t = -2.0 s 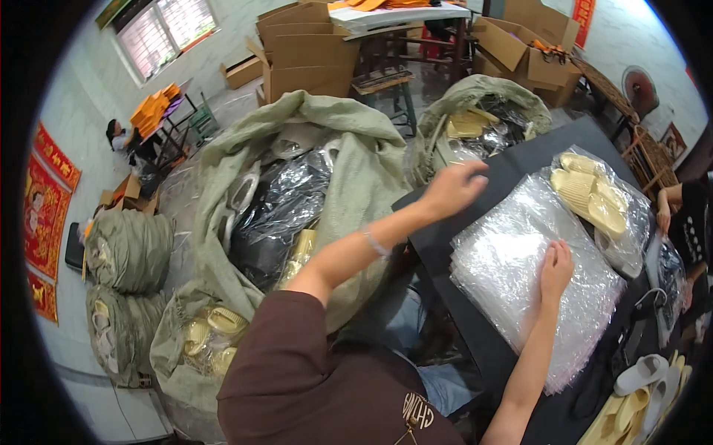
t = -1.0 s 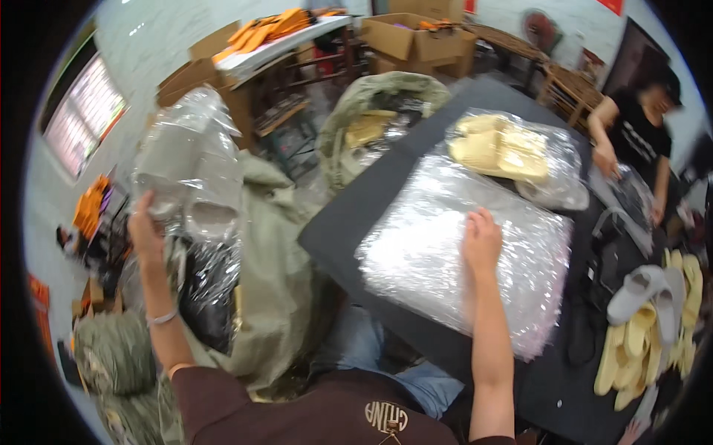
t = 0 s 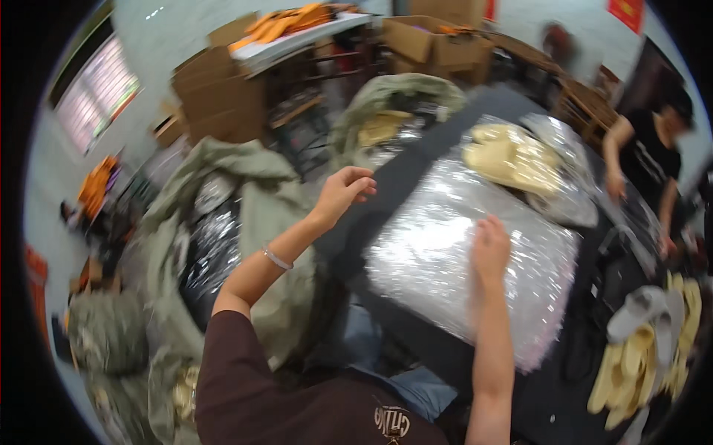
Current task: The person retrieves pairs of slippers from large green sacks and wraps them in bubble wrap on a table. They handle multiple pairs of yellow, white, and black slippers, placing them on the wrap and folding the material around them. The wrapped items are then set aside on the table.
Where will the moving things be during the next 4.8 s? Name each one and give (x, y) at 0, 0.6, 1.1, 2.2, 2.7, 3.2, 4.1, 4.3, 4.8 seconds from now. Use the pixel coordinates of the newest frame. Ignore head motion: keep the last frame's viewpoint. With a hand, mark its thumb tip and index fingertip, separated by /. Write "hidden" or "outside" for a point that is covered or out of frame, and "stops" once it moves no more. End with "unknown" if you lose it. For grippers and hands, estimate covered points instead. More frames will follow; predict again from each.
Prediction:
bagged pair of light gray slippers: (214, 191) (211, 191) (205, 194) (290, 225) (290, 222) (290, 212) (567, 153) (557, 146) (557, 146)
left hand: (364, 178)/(367, 174) (209, 198)/(213, 201) (158, 193)/(162, 198) (291, 255)/(289, 260) (297, 260)/(295, 264) (288, 251)/(279, 254) (206, 278)/(196, 270) (198, 271)/(187, 268) (279, 228)/(269, 217)
right hand: (482, 230)/(482, 225) (486, 231)/(486, 222) (485, 233)/(485, 223) (484, 234)/(485, 224) (300, 194)/(311, 184) (287, 222)/(296, 216) (530, 148)/(546, 142) (524, 160)/(531, 155) (504, 196)/(504, 193)

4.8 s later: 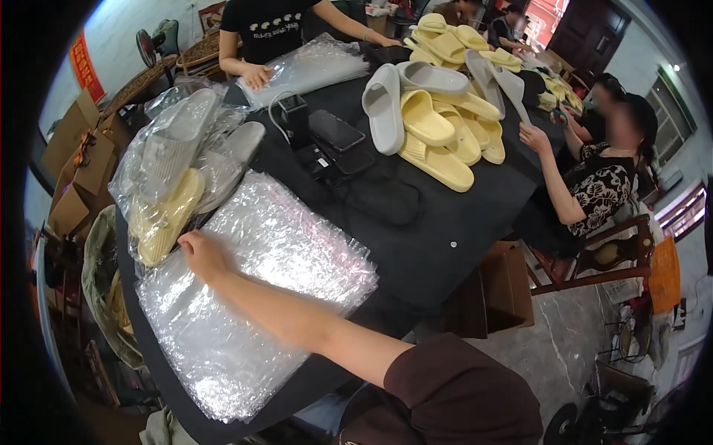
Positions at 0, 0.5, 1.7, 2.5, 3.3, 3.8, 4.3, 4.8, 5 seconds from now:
bagged pair of light gray slippers: hidden hidden hidden outside hidden (100, 144) (147, 151) stops
left hand: outside outside (237, 366)/(196, 348) outside unknown
right hand: (185, 243)/(183, 240) (182, 250)/(178, 248) (174, 179)/(163, 166) (168, 271)/(168, 250) (174, 265)/(173, 245) (179, 253)/(182, 227) (171, 269)/(171, 242) outside outside

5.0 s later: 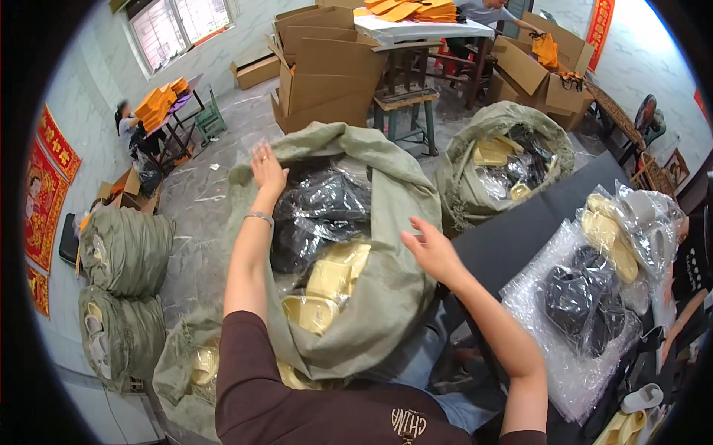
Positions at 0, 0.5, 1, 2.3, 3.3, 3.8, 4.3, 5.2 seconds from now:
pair of black slippers: (585, 300) (585, 300) (585, 300) (585, 300) (585, 300) (585, 300) (585, 300) (569, 331)
clear plastic bag: (586, 306) (586, 306) (586, 306) (586, 306) (586, 306) (586, 306) (586, 306) (571, 343)
large green woven sack: (332, 247) (303, 239) (275, 268) (324, 241) (314, 261) (359, 270) (382, 270) (382, 270)
left hand: (278, 170)/(265, 151) (206, 141)/(219, 139) (143, 198)/(146, 197) (320, 301)/(331, 280) (259, 344)/(258, 344) (361, 371)/(359, 357) (564, 345)/(595, 324) (552, 355)/(579, 335)
right hand: (400, 238)/(410, 222) (370, 226)/(406, 197) (404, 191)/(390, 191) (423, 210)/(418, 181) (364, 368)/(352, 363) (414, 379)/(400, 361) (541, 440)/(550, 431) (614, 402)/(606, 393)

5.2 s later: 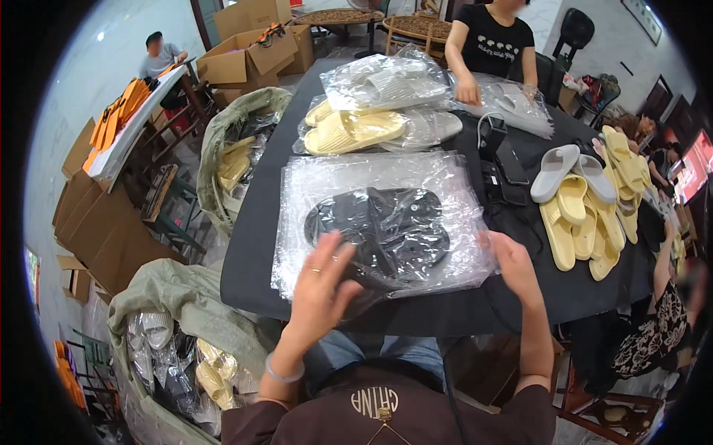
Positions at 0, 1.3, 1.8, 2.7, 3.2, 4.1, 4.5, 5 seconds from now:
pair of black slippers: (379, 234) (348, 217) (361, 224) (385, 228) (385, 227) (460, 229) (534, 186) (348, 230)
clear plastic bag: (392, 239) (373, 231) (374, 234) (380, 229) (381, 225) (380, 233) (375, 226) (375, 226)
left hand: (354, 285)/(351, 251) (293, 274)/(272, 255) (296, 289)/(293, 267) (314, 168)/(305, 177) (304, 166)/(302, 171) (355, 197)/(346, 177) (345, 191)/(338, 173) (339, 211)/(340, 191)
right hand: (500, 235)/(484, 234) (363, 225)/(362, 209) (375, 216)/(375, 207) (393, 230)/(392, 216) (393, 229)/(397, 219) (466, 229)/(471, 222) (553, 175)/(566, 185) (345, 214)/(360, 216)

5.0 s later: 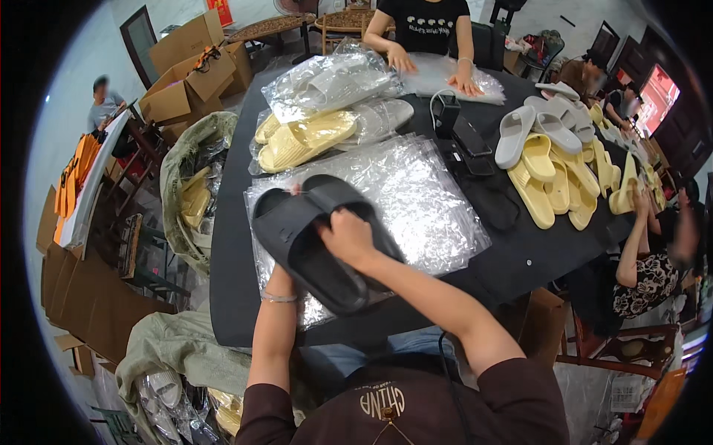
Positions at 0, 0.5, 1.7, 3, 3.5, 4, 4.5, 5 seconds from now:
pair of black slippers: (325, 239) (422, 222) (554, 109) (554, 109) hidden hidden hidden hidden
left hand: (312, 222)/(308, 201) (301, 204)/(284, 188) (291, 204)/(271, 192) (277, 247)/(261, 224) (290, 277)/(272, 259) (199, 397)/(191, 407) (168, 388)/(173, 394) (159, 421)/(161, 425)
right hand: (319, 225)/(334, 223) (421, 209)/(433, 212) (507, 115)/(507, 106) (353, 211)/(353, 187) (364, 205)/(361, 185) (364, 203)/(359, 183) (355, 211)/(352, 190) unknown

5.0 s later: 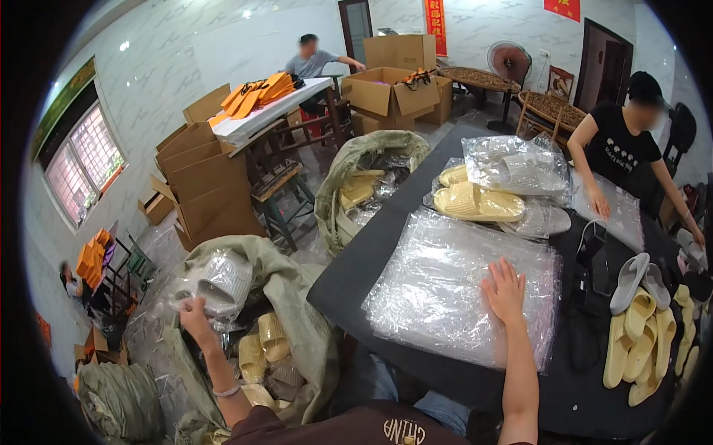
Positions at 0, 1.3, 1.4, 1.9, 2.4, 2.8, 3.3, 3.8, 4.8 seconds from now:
pair of light gray ribbed slippers: (214, 286) (472, 286) (472, 287) (475, 285) (472, 282) (474, 282) (472, 285) (474, 286) (535, 295)
clear plastic bag: (209, 289) (480, 293) (479, 294) (476, 289) (472, 289) (471, 288) (476, 293) (475, 291) (465, 285)
left hand: (200, 298)/(197, 301) (409, 264)/(402, 259) (410, 259)/(403, 252) (424, 224)/(417, 230) (421, 226)/(412, 223) (396, 295)/(385, 286) (382, 302)/(379, 290) (396, 300)/(395, 279) (409, 307)/(411, 286)

